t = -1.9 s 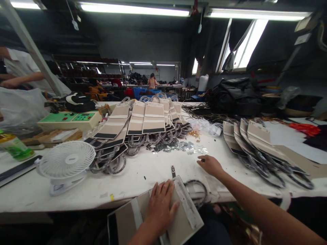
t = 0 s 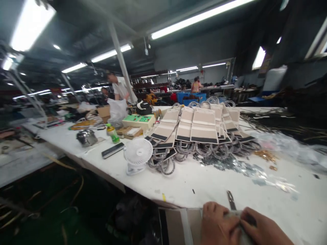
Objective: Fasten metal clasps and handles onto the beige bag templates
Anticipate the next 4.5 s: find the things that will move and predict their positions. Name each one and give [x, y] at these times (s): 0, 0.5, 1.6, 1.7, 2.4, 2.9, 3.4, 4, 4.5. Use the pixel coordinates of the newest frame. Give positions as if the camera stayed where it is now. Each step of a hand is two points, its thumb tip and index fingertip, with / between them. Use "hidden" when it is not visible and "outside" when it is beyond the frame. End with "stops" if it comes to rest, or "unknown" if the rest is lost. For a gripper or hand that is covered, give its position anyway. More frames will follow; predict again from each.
beige and brown bag panel with handles: [202, 235] [207, 236] [214, 238] outside outside stops
small silver metal plate: [238, 216] [240, 219] [238, 207] [240, 209] [243, 210] stops
small silver metal plate: hidden hidden [244, 159] [241, 161] [254, 226] [255, 237] [256, 235] [257, 243] [260, 244]
left hand: [244, 234]/[240, 223] [241, 225]/[227, 208] [234, 210]/[230, 208] [235, 211]/[230, 208] [239, 213]/[234, 210] stops

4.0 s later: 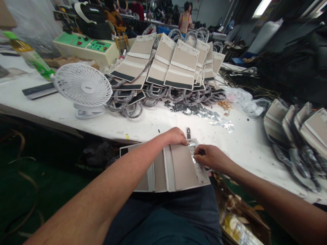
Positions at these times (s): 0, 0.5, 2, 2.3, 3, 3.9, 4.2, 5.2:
stubby hand tool with wrapped handle: hidden [217, 143] hidden [193, 137] [197, 138] [204, 141] [213, 155] [214, 155]
right hand: [196, 156]/[196, 157] [221, 120]/[223, 132] [184, 127]/[192, 142] [190, 123]/[194, 139] [204, 120]/[204, 136] [204, 125]/[203, 138] [223, 133]/[220, 145] [233, 139]/[230, 148]

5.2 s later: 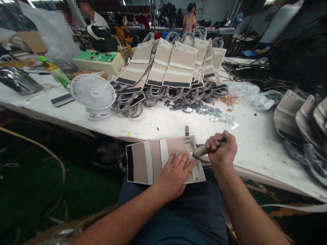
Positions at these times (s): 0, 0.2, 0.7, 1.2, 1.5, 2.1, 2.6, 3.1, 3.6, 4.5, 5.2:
beige and brown bag panel with handles: [165, 161] [164, 161] [163, 163] [161, 164] [161, 164] [157, 167] [141, 197] [160, 182] [173, 166] [178, 144] [173, 141]
stubby hand tool with wrapped handle: [206, 149] [205, 150] [191, 149] [183, 152] [191, 151] [229, 183] hidden hidden hidden [210, 156] [204, 151]
small silver metal plate: [189, 141] [189, 140] [188, 141] [187, 142] [187, 142] [182, 143] hidden hidden hidden hidden hidden
left hand: [187, 183]/[195, 162] [188, 183]/[195, 162] [186, 183]/[194, 163] [186, 185]/[194, 161] [186, 186]/[193, 163] [183, 182]/[190, 167] [79, 164]/[116, 142] [133, 157]/[141, 142] [141, 136]/[156, 133] [164, 123]/[168, 127] [156, 127]/[163, 125]
right hand: [225, 132]/[222, 142] [224, 133]/[222, 140] [181, 135]/[187, 149] [170, 149]/[183, 160] [195, 136]/[196, 152] [263, 164]/[255, 189] [183, 164]/[185, 127] [215, 134]/[212, 162] [208, 135]/[200, 145] [201, 129]/[199, 138] [168, 155]/[173, 140]

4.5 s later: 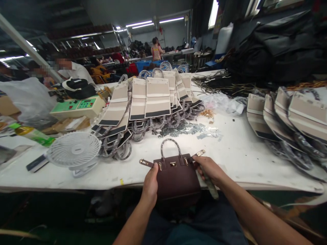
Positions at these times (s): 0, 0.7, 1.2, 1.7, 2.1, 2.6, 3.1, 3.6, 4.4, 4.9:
beige and brown bag panel with handles: [177, 180] [169, 189] [149, 232] [191, 224] [194, 224] outside outside [219, 210] [219, 202] [218, 203]
stubby hand tool with wrapped handle: [210, 185] [200, 200] [179, 230] hidden hidden hidden hidden hidden [188, 184] [172, 188]
small silver metal plate: hidden hidden hidden hidden hidden hidden outside [181, 221] [181, 210] [182, 213]
small silver metal plate: hidden hidden hidden hidden hidden hidden outside [181, 196] [182, 189] [181, 192]
left hand: [157, 163]/[162, 162] [148, 182]/[156, 172] outside/[132, 191] [163, 174]/[169, 162] [162, 208]/[183, 185] unknown
right hand: [193, 156]/[195, 167] [168, 209]/[169, 186] [160, 221]/[155, 200] [196, 179]/[196, 180] [188, 225]/[192, 188] outside/[242, 179] [217, 206]/[201, 186] [185, 169]/[181, 166] [200, 164]/[201, 175] [159, 184]/[169, 192]

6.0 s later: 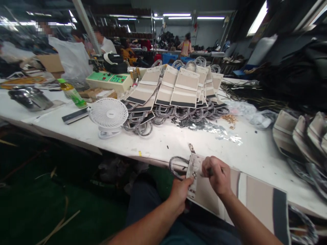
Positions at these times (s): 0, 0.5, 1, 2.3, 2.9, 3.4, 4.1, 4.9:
beige and brown bag panel with handles: [234, 192] [236, 193] [236, 194] [228, 194] [226, 192] [229, 191] [226, 193] [226, 199]
stubby hand tool with wrapped handle: [205, 172] hidden hidden hidden hidden hidden [236, 173] [225, 181]
small silver metal plate: hidden hidden hidden hidden [238, 142] [236, 140] [208, 152] [196, 160]
left hand: [196, 177]/[197, 178] [184, 176]/[178, 169] [193, 168]/[197, 159] [192, 165]/[196, 157] [194, 168]/[196, 157] [193, 167]/[196, 157] [194, 168]/[195, 158] [194, 170]/[194, 159]
right hand: [212, 157]/[210, 172] [203, 161]/[201, 161] [202, 162]/[202, 166] [215, 151]/[211, 151] [240, 143]/[239, 143] [237, 141]/[236, 141] [210, 152]/[209, 155] [199, 161]/[197, 163]

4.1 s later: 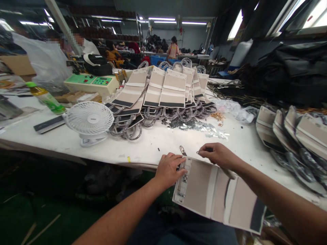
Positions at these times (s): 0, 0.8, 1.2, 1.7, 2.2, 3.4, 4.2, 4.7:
beige and brown bag panel with handles: [219, 193] [219, 200] [219, 199] [218, 199] [218, 199] [204, 190] [215, 199] [223, 206]
stubby hand tool with wrapped handle: [226, 171] [216, 181] [217, 180] [216, 180] [216, 180] hidden hidden hidden
small silver metal plate: [184, 179] [184, 180] [184, 180] [184, 180] [184, 180] [187, 186] [186, 182] [185, 180]
small silver metal plate: [198, 152] [187, 162] [187, 162] [186, 162] [186, 162] [189, 167] [190, 165] [191, 163]
left hand: [186, 171]/[187, 159] [186, 172]/[186, 161] [186, 172]/[186, 160] [186, 172]/[186, 161] [187, 172]/[186, 161] [190, 179]/[186, 165] unknown
right hand: [200, 152]/[200, 155] [190, 162]/[189, 165] [190, 162]/[189, 164] [190, 162]/[189, 165] [189, 163]/[189, 165] [188, 166]/[191, 169] unknown

